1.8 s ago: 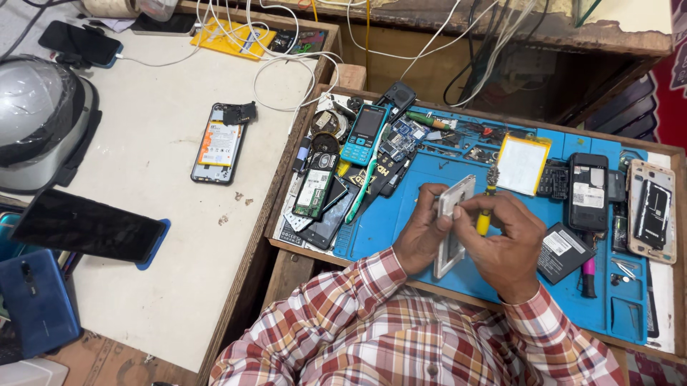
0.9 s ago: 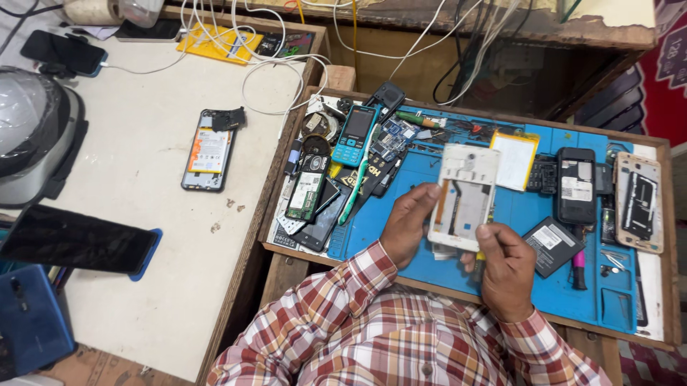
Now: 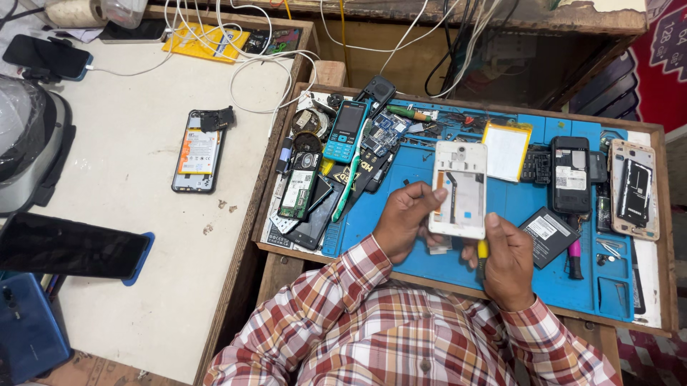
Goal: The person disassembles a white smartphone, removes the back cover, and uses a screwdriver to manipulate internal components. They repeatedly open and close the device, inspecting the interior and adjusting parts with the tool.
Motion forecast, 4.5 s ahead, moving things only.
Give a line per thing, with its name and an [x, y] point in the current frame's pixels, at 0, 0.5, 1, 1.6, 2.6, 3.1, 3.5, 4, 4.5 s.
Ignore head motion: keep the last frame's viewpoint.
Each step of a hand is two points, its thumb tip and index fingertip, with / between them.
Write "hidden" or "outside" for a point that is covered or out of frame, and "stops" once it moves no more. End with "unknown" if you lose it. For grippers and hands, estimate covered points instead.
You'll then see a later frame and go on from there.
white smartphone: [458, 190] [452, 175] [454, 178] [478, 172] [473, 239] [481, 230] [476, 232] [478, 212] [463, 230]
yellow and black screwdriver: [483, 248] [484, 216] [482, 225] hidden [520, 206] [536, 232] [522, 227] [495, 265] [541, 215]
left hand: [440, 193]/[442, 207] [431, 185]/[447, 196] [434, 186]/[445, 193] [456, 212]/[452, 226] [460, 229]/[464, 219] [461, 234]/[472, 217] [462, 241]/[472, 225] [444, 203]/[454, 191] [451, 222]/[464, 205]
right hand: [493, 215]/[463, 224] [475, 224]/[462, 228] [465, 229]/[458, 223] [483, 220]/[469, 224] [508, 230]/[494, 224] [492, 245]/[503, 229] [487, 244]/[497, 230] [464, 262]/[472, 253] [515, 223]/[522, 200]

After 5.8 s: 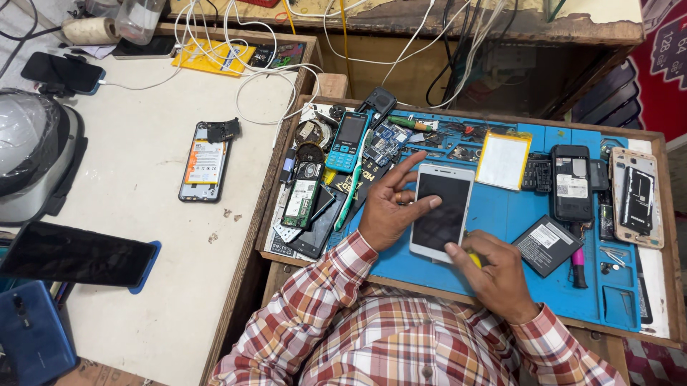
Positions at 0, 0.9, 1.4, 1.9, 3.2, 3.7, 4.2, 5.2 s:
white smartphone: [441, 212] [452, 225] [463, 223] [439, 212] [448, 216] [453, 221] [453, 219] [462, 216]
yellow and black screwdriver: [474, 259] [482, 252] [495, 224] [477, 246] [523, 249] [513, 271] [510, 273] [500, 239]
left hand: [435, 204]/[424, 154] [443, 224]/[447, 175] [466, 270]/[457, 172] [438, 246]/[448, 164] [446, 253]/[446, 166] [450, 259]/[451, 171] [454, 261]/[450, 169] [448, 217]/[451, 176]
right hand: [453, 247]/[456, 256] [474, 229]/[463, 239] [478, 232]/[474, 229] [478, 245]/[466, 227] [529, 249]/[503, 220] [499, 261]/[498, 240] [494, 257]/[491, 238] [477, 224]/[469, 221]

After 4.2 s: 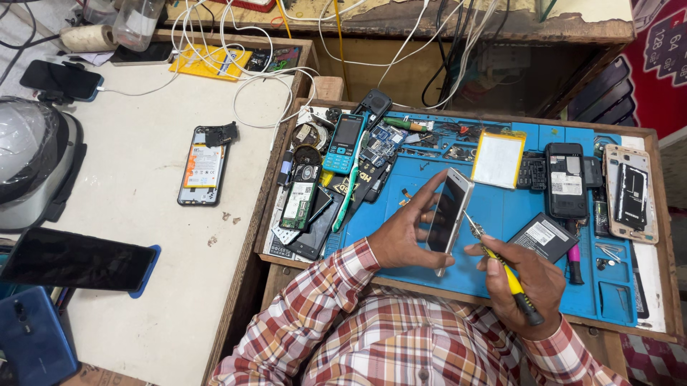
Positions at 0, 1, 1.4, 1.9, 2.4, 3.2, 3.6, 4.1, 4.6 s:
white smartphone: [450, 220] [459, 216] [449, 201] [450, 202] [455, 207] stops
yellow and black screwdriver: [507, 272] [497, 239] [491, 239] [489, 238] [487, 239] [486, 239] [487, 240] [491, 241] [488, 252]
left hand: [451, 262]/[446, 170] [445, 218]/[447, 177] [434, 204]/[434, 172] [434, 205]/[433, 172] [438, 211]/[439, 175] [440, 212]/[441, 174] [440, 212]/[439, 176] [437, 209]/[439, 175] [450, 228]/[445, 174]
right hand: [491, 257]/[487, 238] [474, 224]/[466, 222] [467, 227]/[460, 215] [461, 232]/[459, 218] [456, 234]/[455, 224] [456, 234]/[454, 226] [459, 231]/[454, 228] [467, 227]/[457, 229] [454, 244]/[459, 234]

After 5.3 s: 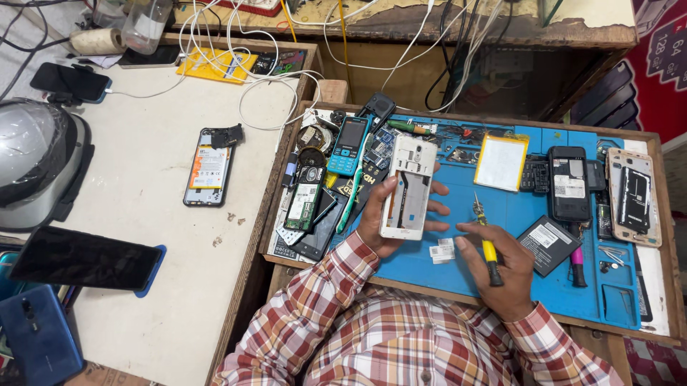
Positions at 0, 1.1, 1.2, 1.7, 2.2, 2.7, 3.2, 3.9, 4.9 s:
white smartphone: [409, 188] [410, 194] [412, 196] [430, 216] [436, 220] [402, 187] [431, 183] [469, 226] [488, 225]
yellow and black screwdriver: [487, 244] [495, 251] [498, 254] [499, 268] [497, 267] [477, 253] [582, 227] [523, 145] [507, 259]
left hand: [390, 178]/[435, 166] [383, 169]/[448, 177] [385, 171]/[451, 180] [413, 197]/[458, 209] [422, 204]/[456, 226] [397, 174]/[411, 159] [423, 199]/[422, 163] [469, 267]/[460, 224] [301, 172]/[285, 152]
right hand: [459, 244]/[463, 228] [488, 241]/[475, 219] [488, 244]/[485, 217] [483, 256]/[482, 233] [480, 253]/[478, 232] [461, 244]/[460, 229] [555, 209]/[552, 199] [486, 168]/[515, 146] [485, 271]/[491, 252]

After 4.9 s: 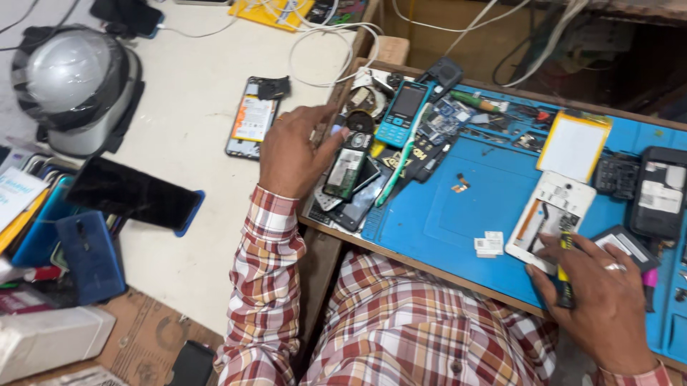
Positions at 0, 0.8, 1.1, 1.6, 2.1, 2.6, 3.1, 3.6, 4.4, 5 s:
white smartphone: [550, 222] [544, 219] [551, 222] [513, 219] [506, 220] [495, 220] [488, 221] stops
yellow and black screwdriver: [565, 263] [572, 270] [563, 275] [517, 271] [614, 273] [623, 269] [574, 267] [586, 267] [586, 264] [579, 256]
silver and black keypad phone: [351, 186] [349, 184] [366, 179] [348, 182] stops
left hand: [350, 133]/[335, 108] [367, 177]/[345, 125] [385, 172]/[364, 129] [468, 252]/[471, 232] [486, 264]/[498, 204] [479, 244]/[499, 201] [525, 231]/[540, 211] [523, 236]/[536, 226] [516, 233]/[529, 225] [519, 224]/[523, 219]
right hand: [535, 271]/[548, 251] [535, 272]/[550, 255] [536, 278]/[546, 267] [500, 291]/[501, 274] [605, 274]/[582, 260] [623, 265]/[607, 256] [565, 273]/[570, 252] [586, 270]/[576, 252] [595, 271]/[578, 252] [586, 255]/[567, 238]

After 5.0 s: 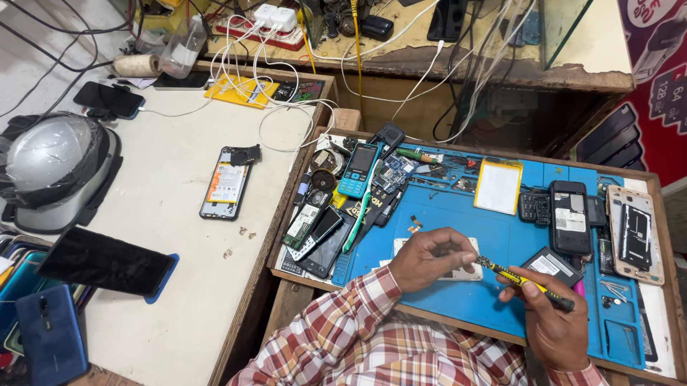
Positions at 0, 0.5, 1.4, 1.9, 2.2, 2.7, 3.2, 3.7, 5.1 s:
yellow and black screwdriver: [523, 282] [531, 280] [536, 247] [544, 255] [543, 271] [537, 282] [548, 277] [555, 290] [518, 245]
left hand: [467, 258]/[471, 254] [440, 219]/[446, 220] [459, 279]/[451, 236] [450, 285]/[454, 236] [466, 268]/[463, 247] [461, 263]/[465, 255] [462, 271]/[471, 266] [461, 280]/[470, 269] [460, 288]/[449, 248]
right hand: [527, 280]/[512, 267] [535, 276]/[518, 263] [526, 248]/[530, 237] [532, 254]/[532, 245] [534, 271]/[530, 260] [525, 283]/[523, 272] [545, 279]/[555, 268] [543, 286]/[563, 282] [506, 244]/[541, 223]

